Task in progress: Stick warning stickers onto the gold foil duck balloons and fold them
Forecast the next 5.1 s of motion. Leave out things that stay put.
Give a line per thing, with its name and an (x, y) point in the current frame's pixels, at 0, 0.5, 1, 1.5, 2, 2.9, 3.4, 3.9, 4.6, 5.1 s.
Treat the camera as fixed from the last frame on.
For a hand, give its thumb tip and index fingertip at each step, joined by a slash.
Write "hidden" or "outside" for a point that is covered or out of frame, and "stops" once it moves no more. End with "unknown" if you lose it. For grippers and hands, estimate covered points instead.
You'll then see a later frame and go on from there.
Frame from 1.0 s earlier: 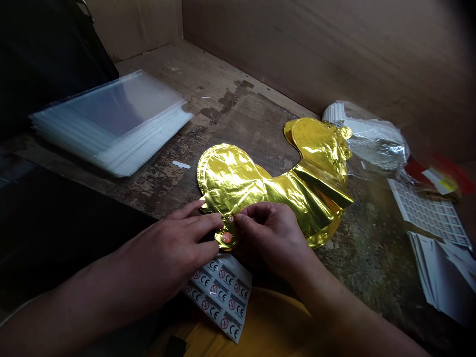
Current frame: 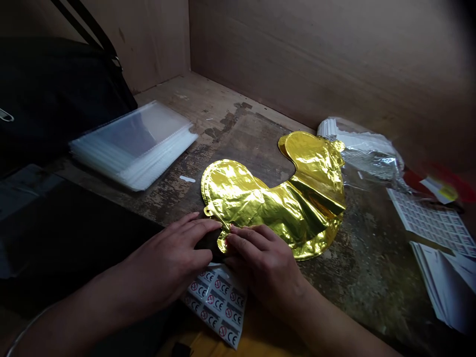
CE warning sticker sheet: (217, 301) (224, 303) (229, 305) (229, 283) (230, 279) (234, 296) (235, 297) (226, 300) (242, 298) (235, 274)
gold foil duck balloon: (275, 206) (277, 203) (280, 198) (271, 201) (315, 168) stops
small CE warning sticker: hidden hidden hidden hidden hidden hidden hidden (234, 267) (263, 243) (238, 224)
left hand: (201, 262)/(205, 268) (208, 257)/(210, 264) (226, 265)/(225, 268) (221, 259)/(228, 268) (221, 258)/(220, 267) (232, 265)/(229, 269) (242, 268)/(240, 284) (231, 261)/(233, 285) (227, 271)/(230, 284) (224, 266)/(229, 268)
right hand: (231, 252)/(224, 242) (236, 233)/(259, 242) (250, 215)/(258, 217) (276, 207)/(268, 208) (354, 153)/(357, 150) (258, 259)/(264, 268) (249, 265)/(242, 264) (258, 283)/(240, 271) (265, 240)/(263, 246) (240, 225)/(246, 231)

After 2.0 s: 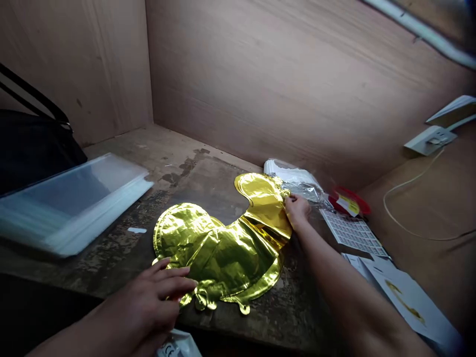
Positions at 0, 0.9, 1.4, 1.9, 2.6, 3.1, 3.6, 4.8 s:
CE warning sticker sheet: (177, 346) outside outside outside outside (185, 337) (186, 336) (166, 340)
small CE warning sticker: hidden hidden hidden (174, 329) (205, 292) (189, 273) (184, 276) hidden
left hand: (168, 321)/(166, 334) (173, 328)/(176, 333) (182, 328)/(183, 350) (172, 322)/(177, 353) (169, 336)/(175, 353) (171, 331)/(178, 332) (173, 329)/(177, 333) (165, 332)/(172, 335)
right hand: (285, 189)/(288, 186) (206, 311)/(213, 320) (192, 321)/(186, 323) (197, 342)/(179, 333) (206, 288)/(205, 295) (190, 274)/(197, 280) (187, 276)/(193, 284) (181, 305)/(170, 300)

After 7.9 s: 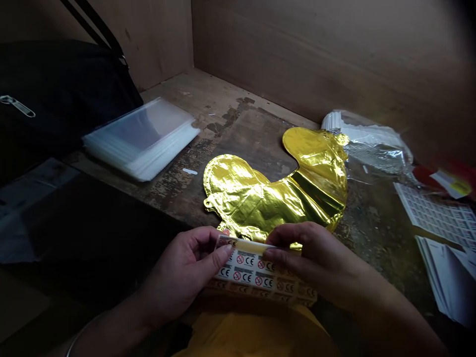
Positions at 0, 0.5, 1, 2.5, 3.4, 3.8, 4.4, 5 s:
CE warning sticker sheet: (254, 271) (236, 273) (229, 275) (230, 251) (228, 249) (229, 249) (226, 250) (235, 258)
gold foil duck balloon: (274, 202) (274, 202) (274, 202) (274, 202) (274, 202) (274, 202) (274, 202) (276, 191)
small CE warning sticker: hidden (231, 246) (228, 245) (234, 217) (231, 217) (232, 218) hidden hidden
left hand: (237, 247)/(233, 253) (239, 252)/(235, 262) (239, 249)/(232, 258) (211, 243)/(227, 243) (212, 242)/(229, 242) (213, 243)/(227, 244) (213, 244)/(228, 246) (204, 241)/(218, 246)
right hand: (265, 254)/(267, 265) (242, 246)/(238, 244) (247, 253)/(237, 253) (239, 216)/(245, 225) (235, 218)/(239, 227) (235, 220)/(241, 229) (238, 237)/(230, 220) (241, 220)/(253, 231)

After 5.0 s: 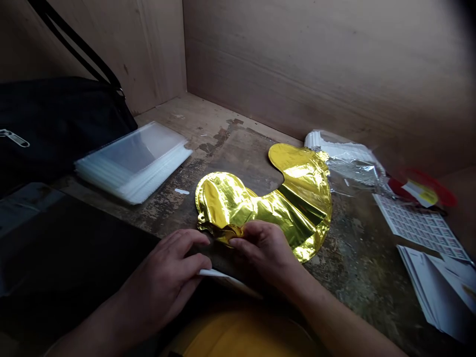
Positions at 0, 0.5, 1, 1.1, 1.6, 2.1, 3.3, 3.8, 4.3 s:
CE warning sticker sheet: (227, 282) (235, 281) (233, 279) (236, 276) (251, 281) (257, 277) (271, 313) (262, 302) (278, 313)
gold foil duck balloon: (264, 211) (263, 210) (263, 214) (270, 191) (307, 180) stops
left hand: (196, 265)/(210, 270) (224, 272)/(230, 277) (216, 265)/(229, 272) (214, 262)/(223, 271) (224, 261)/(227, 273) (226, 254)/(225, 244) (224, 274)/(199, 232) (213, 271)/(210, 278) (252, 293)/(256, 304)
right hand: (233, 241)/(245, 252) (244, 224)/(245, 224) (265, 221)/(260, 223) (285, 188)/(283, 191) (334, 177)/(327, 182) (320, 262)/(313, 257) (325, 292)/(321, 287) (319, 296)/(317, 292) (320, 301)/(317, 296)

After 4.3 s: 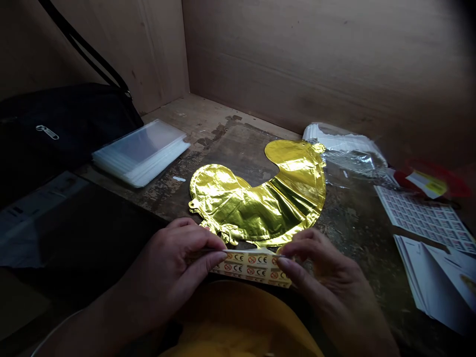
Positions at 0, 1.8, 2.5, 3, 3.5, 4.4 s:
CE warning sticker sheet: (242, 266) (228, 249) (233, 264) (209, 279) (202, 281) (201, 227)
small CE warning sticker: hidden hidden hidden (239, 245) (236, 243) (245, 202)
left hand: (222, 250)/(224, 258) (214, 244)/(220, 219) (237, 254)/(234, 257) (235, 248)/(229, 257) (234, 249)/(223, 259) (194, 228)/(199, 233)
right hand: (279, 258)/(279, 257) (257, 246)/(257, 255) (250, 252)/(249, 261) (248, 243)/(242, 239) (249, 243)/(243, 237) (248, 208)/(247, 212)

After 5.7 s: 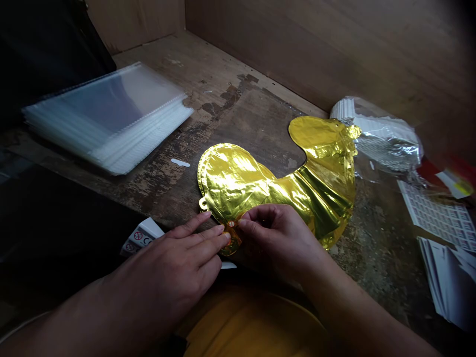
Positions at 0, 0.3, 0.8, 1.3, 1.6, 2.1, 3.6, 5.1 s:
CE warning sticker sheet: (145, 240) (145, 239) (144, 239) (126, 247) (122, 245) (162, 227) (232, 329) (192, 356)
gold foil duck balloon: (277, 193) (277, 193) (277, 193) (277, 193) (279, 198) (281, 194) (341, 156) (341, 156)
left hand: (218, 266)/(221, 269) (215, 263)/(222, 266) (221, 264)/(225, 264) (199, 265)/(205, 272) (202, 260)/(208, 268) (226, 262)/(229, 264) (239, 277)/(236, 287) (237, 285)/(226, 286)
right hand: (237, 222)/(241, 234) (237, 222)/(239, 234) (248, 223)/(248, 219) (238, 258)/(228, 247) (239, 239)/(248, 247) (260, 206)/(261, 218) (258, 304)/(250, 290) (258, 296)/(246, 294)

